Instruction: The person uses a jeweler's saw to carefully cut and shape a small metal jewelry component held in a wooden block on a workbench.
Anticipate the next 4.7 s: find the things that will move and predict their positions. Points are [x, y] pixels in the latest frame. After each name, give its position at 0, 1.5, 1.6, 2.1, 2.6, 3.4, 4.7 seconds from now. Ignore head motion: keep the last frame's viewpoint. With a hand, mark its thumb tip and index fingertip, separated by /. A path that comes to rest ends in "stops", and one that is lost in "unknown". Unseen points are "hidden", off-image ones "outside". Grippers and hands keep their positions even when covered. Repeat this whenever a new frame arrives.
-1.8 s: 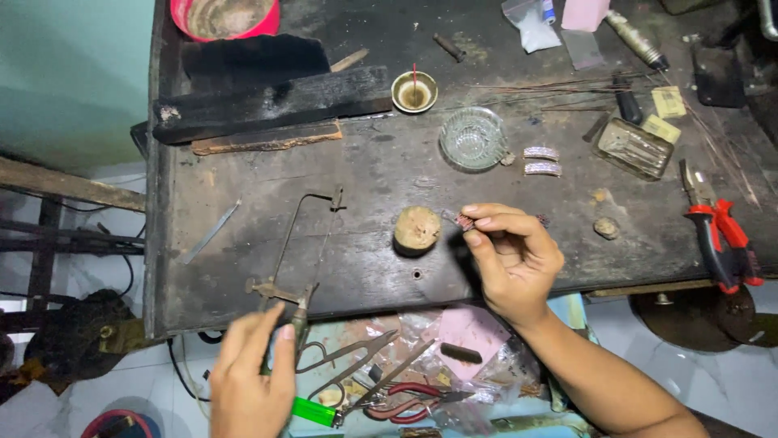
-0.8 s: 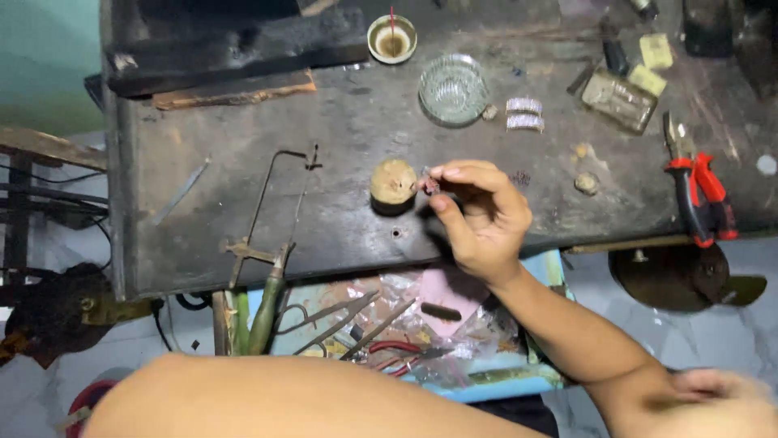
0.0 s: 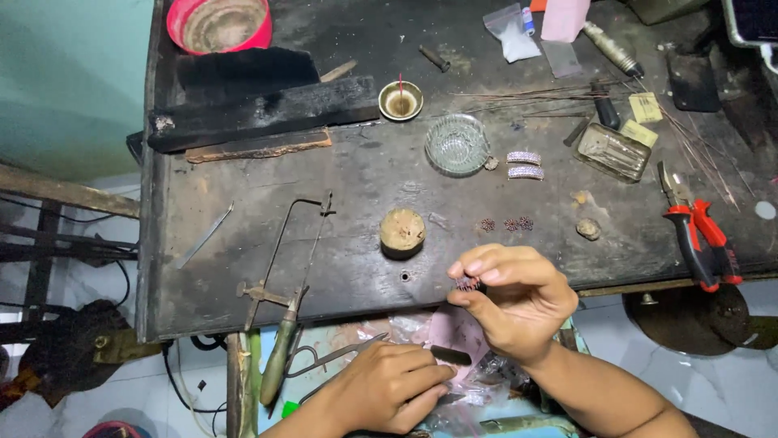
small copper-colored jewelry cluster: [468, 283] [464, 289] [463, 290] [460, 287] [459, 283] [456, 255] hidden
left hand: [444, 386]/[452, 375] [421, 360]/[431, 353] [420, 360]/[430, 352] [418, 357]/[431, 348] [418, 359]/[431, 350] [357, 328]/[363, 311] [366, 306]/[369, 286]
right hand: [456, 298]/[489, 284] [445, 305]/[497, 278] [445, 305]/[497, 278] [446, 295]/[490, 286] [443, 295]/[492, 275] [454, 267]/[476, 244] [465, 249]/[466, 238]

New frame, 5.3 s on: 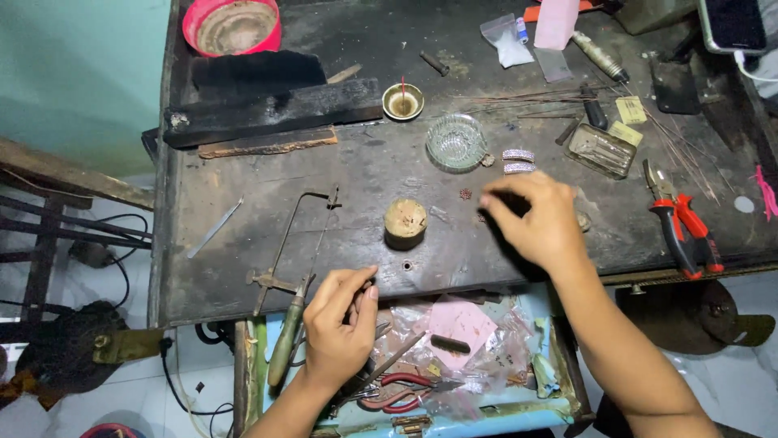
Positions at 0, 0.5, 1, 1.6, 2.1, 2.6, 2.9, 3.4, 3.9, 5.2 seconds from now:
jeweler's saw with green handle: [288, 273] [288, 273] [288, 273] [288, 273] [288, 273] [288, 273] [288, 273] [288, 273] [288, 273] [386, 267]
small copper-colored jewelry cluster: [483, 217] [439, 192] [418, 212] [416, 218] [418, 213] [420, 211] [434, 210] [437, 212] [416, 213] [414, 213]
left hand: [372, 289]/[376, 270] [388, 299]/[391, 280] [431, 335]/[443, 320] [405, 332]/[418, 314] [379, 310]/[382, 290] [383, 309]/[386, 289] [384, 312]/[387, 290] [387, 311]/[390, 289] [302, 310]/[298, 291] [384, 331]/[374, 297]
right hand: [483, 199]/[484, 192] [450, 189]/[441, 187] [427, 217]/[430, 204] [426, 220]/[423, 213] [428, 219]/[431, 205] [430, 217]/[435, 205] [444, 215]/[453, 200] [446, 217]/[452, 207] [427, 217]/[425, 209] [422, 220]/[426, 216]

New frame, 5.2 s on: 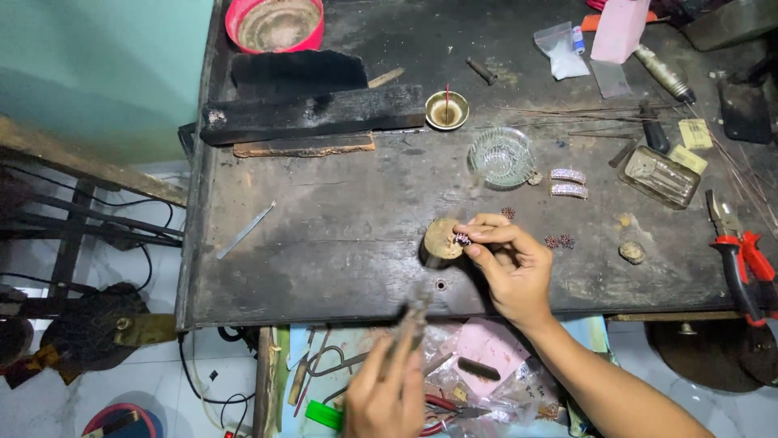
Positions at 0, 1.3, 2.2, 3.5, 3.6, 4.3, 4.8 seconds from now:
jeweler's saw with green handle: [425, 292] [472, 296] [483, 292] [475, 294] [476, 288] [471, 308] [476, 298]
left hand: [419, 359]/[411, 323] [431, 328]/[437, 294] [435, 323]/[446, 289] [433, 319]/[442, 288] [435, 316]/[444, 283] [430, 327]/[436, 298] [430, 320]/[441, 293]

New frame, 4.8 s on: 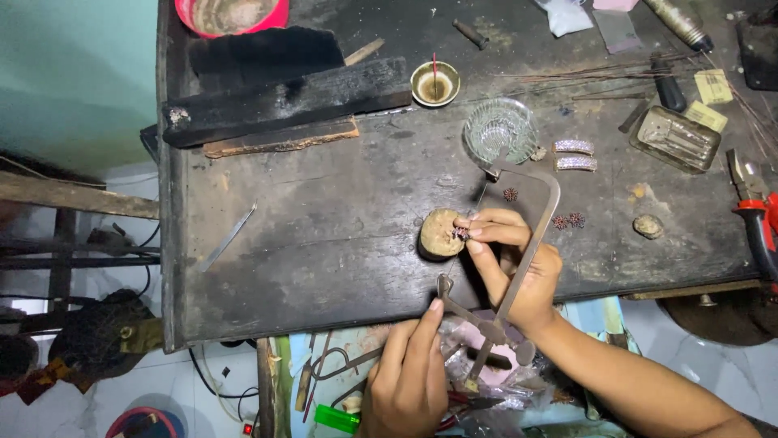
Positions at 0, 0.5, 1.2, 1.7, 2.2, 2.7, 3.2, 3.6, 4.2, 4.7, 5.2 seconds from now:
jeweler's saw with green handle: [480, 304] [485, 305] [468, 338] [473, 328] [475, 311] [446, 325] [414, 308] [403, 312] [408, 290] [400, 307] [402, 297]
left hand: [431, 334]/[440, 302] [435, 335]/[442, 304] [423, 369]/[425, 340] [428, 356]/[430, 328] [431, 342]/[433, 317] [419, 353]/[425, 318] [411, 368]/[416, 338] [412, 369]/[416, 336] [417, 348]/[422, 313] [409, 365]/[412, 332] [411, 356]/[416, 321]

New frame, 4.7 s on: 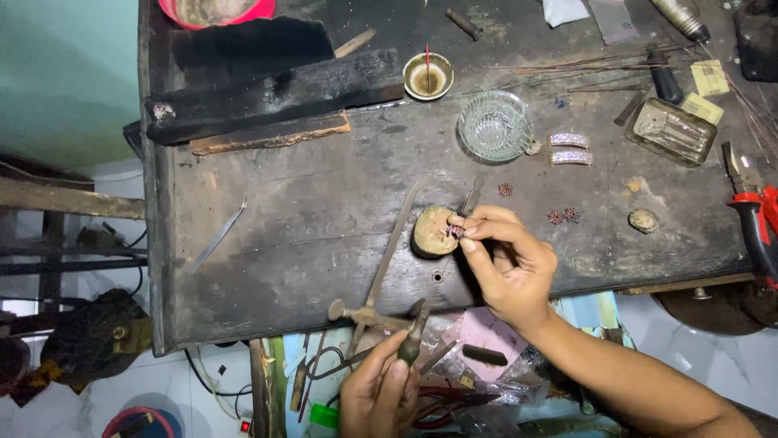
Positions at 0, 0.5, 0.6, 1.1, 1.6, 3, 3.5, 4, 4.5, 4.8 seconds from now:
jeweler's saw with green handle: [395, 304] [397, 294] [396, 295] [394, 298] [392, 302] [376, 294] [453, 327] [474, 303] stops
small copper-colored jewelry cluster: [455, 231] [456, 230] [457, 231] [457, 230] [455, 230] [514, 293] [469, 221] [455, 229] stops
left hand: [405, 362]/[407, 329] [406, 354]/[411, 318] [405, 358]/[412, 321] [405, 361]/[412, 324] [402, 364]/[410, 331] [388, 353]/[388, 317] [409, 364]/[411, 331] [423, 336]/[425, 306] [428, 330]/[426, 302] [423, 335]/[427, 302]
right hand: [465, 240]/[470, 237] [465, 239]/[469, 237] [466, 240]/[471, 237] [466, 239]/[470, 236] [465, 239]/[471, 238] [506, 308]/[560, 301] [481, 231]/[485, 226] [465, 234]/[470, 229] stops

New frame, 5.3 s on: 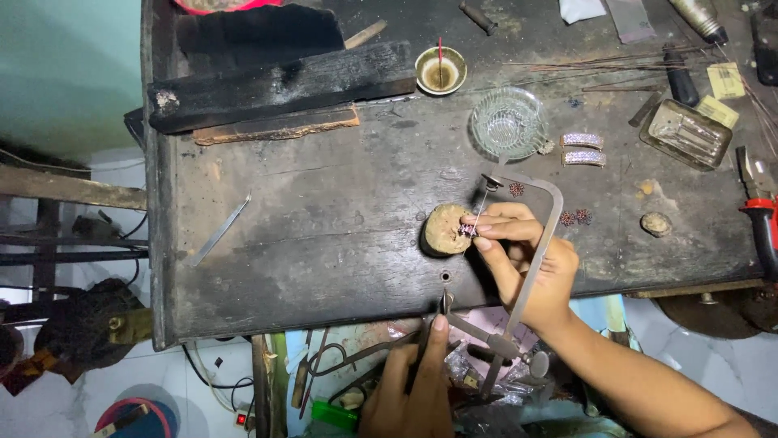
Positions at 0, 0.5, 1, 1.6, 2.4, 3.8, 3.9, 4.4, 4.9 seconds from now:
jeweler's saw with green handle: [486, 321] [479, 340] [382, 318] [474, 329] [472, 329] [483, 304] [482, 306] [479, 302] [473, 333]
left hand: [427, 358]/[442, 321] [414, 372]/[434, 340] [395, 378]/[389, 343] [434, 364]/[438, 328] [434, 360]/[435, 324] [442, 344]/[447, 303] [442, 347]/[445, 305] [443, 344]/[443, 299] [430, 373]/[434, 333]

